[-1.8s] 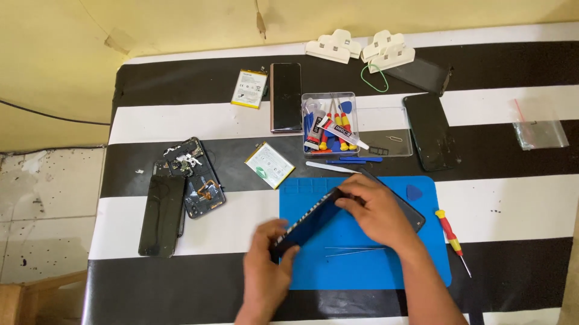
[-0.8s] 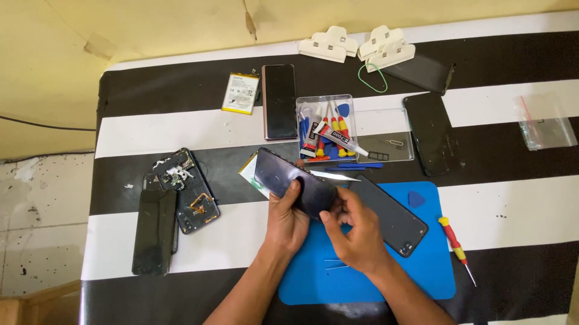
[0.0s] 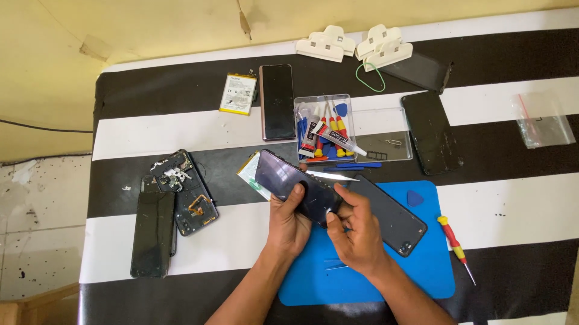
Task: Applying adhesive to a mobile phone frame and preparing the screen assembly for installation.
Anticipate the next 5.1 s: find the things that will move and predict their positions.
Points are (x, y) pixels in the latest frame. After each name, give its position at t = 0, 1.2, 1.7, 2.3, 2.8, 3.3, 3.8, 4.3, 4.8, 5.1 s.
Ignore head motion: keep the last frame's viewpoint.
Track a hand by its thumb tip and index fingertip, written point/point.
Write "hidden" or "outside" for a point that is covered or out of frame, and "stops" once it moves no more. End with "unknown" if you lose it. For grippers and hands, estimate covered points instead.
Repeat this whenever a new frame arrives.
black phone screen and frame assembly: (299, 188) (299, 192) (299, 192) (292, 193) (302, 195) (293, 188) (288, 192) stops
left hand: (300, 186)/(296, 166) (306, 194)/(300, 174) (307, 196)/(298, 173) (305, 196)/(299, 178) (314, 200)/(306, 180) (302, 187)/(292, 168) (301, 191)/(292, 177) stops
right hand: (329, 218)/(338, 188) (340, 218)/(342, 204) (342, 214)/(340, 205) (353, 207)/(345, 204) (361, 190)/(355, 191) (329, 231)/(333, 210) (325, 226)/(333, 221) (322, 224)/(329, 225) (320, 225)/(319, 221) (322, 228)/(320, 217)

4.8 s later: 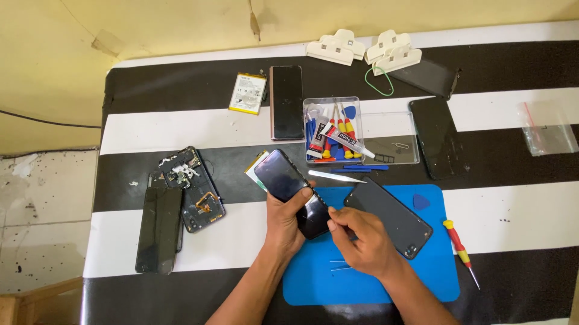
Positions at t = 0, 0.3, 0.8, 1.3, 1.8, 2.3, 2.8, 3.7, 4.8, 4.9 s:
black phone screen and frame assembly: (294, 194) (294, 195) (296, 196) (303, 199) (305, 200) (309, 203) (315, 207) (320, 212) (331, 219) (331, 220)
left hand: (311, 188)/(299, 176) (312, 190)/(300, 175) (316, 192)/(303, 175) (323, 198)/(314, 183) (327, 201)/(319, 184) (331, 204)/(318, 176) (338, 210)/(327, 192) (349, 215)/(336, 194) (358, 224)/(344, 196) (359, 226)/(344, 197)
right hand: (329, 225)/(327, 221) (330, 228)/(328, 218) (329, 228)/(327, 210) (331, 226)/(327, 204) (330, 226)/(328, 201) (332, 224)/(329, 198) (334, 222)/(333, 195) (334, 218)/(332, 189) (343, 215)/(341, 184) (343, 214)/(341, 183)

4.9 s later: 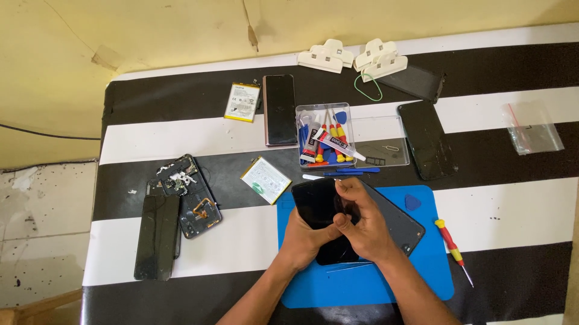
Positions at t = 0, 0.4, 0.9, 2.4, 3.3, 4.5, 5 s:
black phone screen and frame assembly: (324, 221) (319, 217) (309, 212) (296, 207) (294, 203) (340, 258) (343, 262)
left hand: (351, 226)/(336, 199) (349, 218)/(329, 194) (333, 212)/(314, 193) (302, 195)/(305, 185) (301, 193)/(305, 184) (352, 262)/(367, 251) (355, 271)/(367, 249)
right hand: (335, 215)/(332, 185) (331, 216)/(326, 188) (326, 219)/(318, 196) (320, 229)/(314, 209) (323, 225)/(322, 219) (371, 242)/(332, 195) (381, 245)/(335, 213)

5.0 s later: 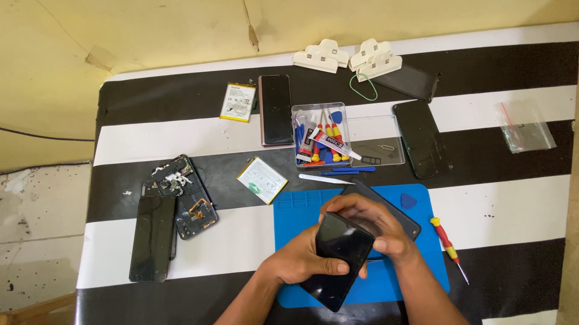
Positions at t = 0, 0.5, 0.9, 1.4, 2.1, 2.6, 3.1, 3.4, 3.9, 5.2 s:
black phone screen and frame assembly: (337, 260) (337, 260) (336, 259) (328, 248) (313, 209) (318, 205) (336, 191) (326, 200) (335, 182) (279, 197)
left hand: (349, 269)/(361, 247) (347, 267)/(354, 239) (347, 266)/(358, 254) (342, 252)/(348, 240) (277, 195)/(310, 178) (281, 195)/(310, 180) (267, 187)/(300, 198) (287, 204)/(302, 172) (306, 215)/(311, 182) (295, 198)/(302, 184)
right hand: (375, 242)/(330, 212) (375, 241)/(334, 213) (374, 239)/(330, 212) (365, 220)/(321, 191) (329, 213)/(316, 208) (334, 208)/(318, 205) (348, 189)/(333, 196) (341, 204)/(320, 199) (348, 195)/(333, 185) (326, 200)/(326, 190)

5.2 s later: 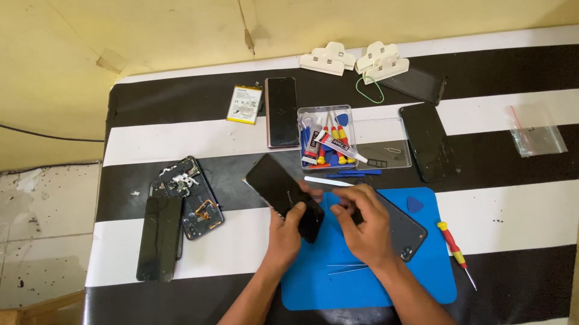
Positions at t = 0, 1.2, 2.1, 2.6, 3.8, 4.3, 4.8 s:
black phone screen and frame assembly: (285, 198) (264, 201) (271, 201) (307, 208) (328, 223) (326, 225) (324, 228)
left hand: (302, 198)/(308, 185) (284, 193)/(271, 190) (292, 196)/(274, 195) (321, 212)/(319, 192) (315, 203)/(316, 226) (315, 207)/(307, 231) (308, 208)/(302, 234)
right hand: (333, 201)/(333, 192) (328, 220)/(330, 229) (309, 228)/(314, 227) (349, 205)/(349, 196) (349, 200)/(338, 180) (350, 196)/(336, 193) (354, 198)/(334, 186)

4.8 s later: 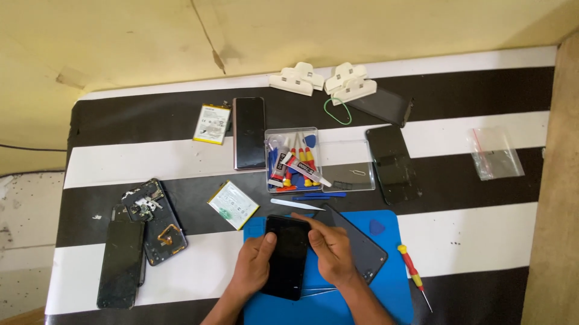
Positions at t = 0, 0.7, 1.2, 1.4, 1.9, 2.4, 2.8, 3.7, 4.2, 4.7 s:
black phone screen and frame assembly: (284, 257) (282, 252) (281, 251) (278, 249) (268, 248) (267, 249) (270, 244) (272, 244) (272, 238) (265, 254)
left hand: (272, 235)/(266, 260) (270, 229)/(263, 253) (266, 226)/(265, 252) (261, 223)/(273, 242) (254, 225)/(269, 216) (251, 224)/(268, 211) (254, 220)/(270, 209) (260, 222)/(274, 210) (251, 221)/(260, 200) (266, 248)/(291, 227)
right hand: (310, 232)/(295, 216) (302, 241)/(291, 237) (300, 241)/(289, 227) (305, 235)/(295, 224) (289, 249)/(292, 256) (276, 261)/(296, 272) (281, 255)/(300, 267) (282, 255)/(301, 267) (282, 257)/(298, 262) (280, 258)/(283, 263)

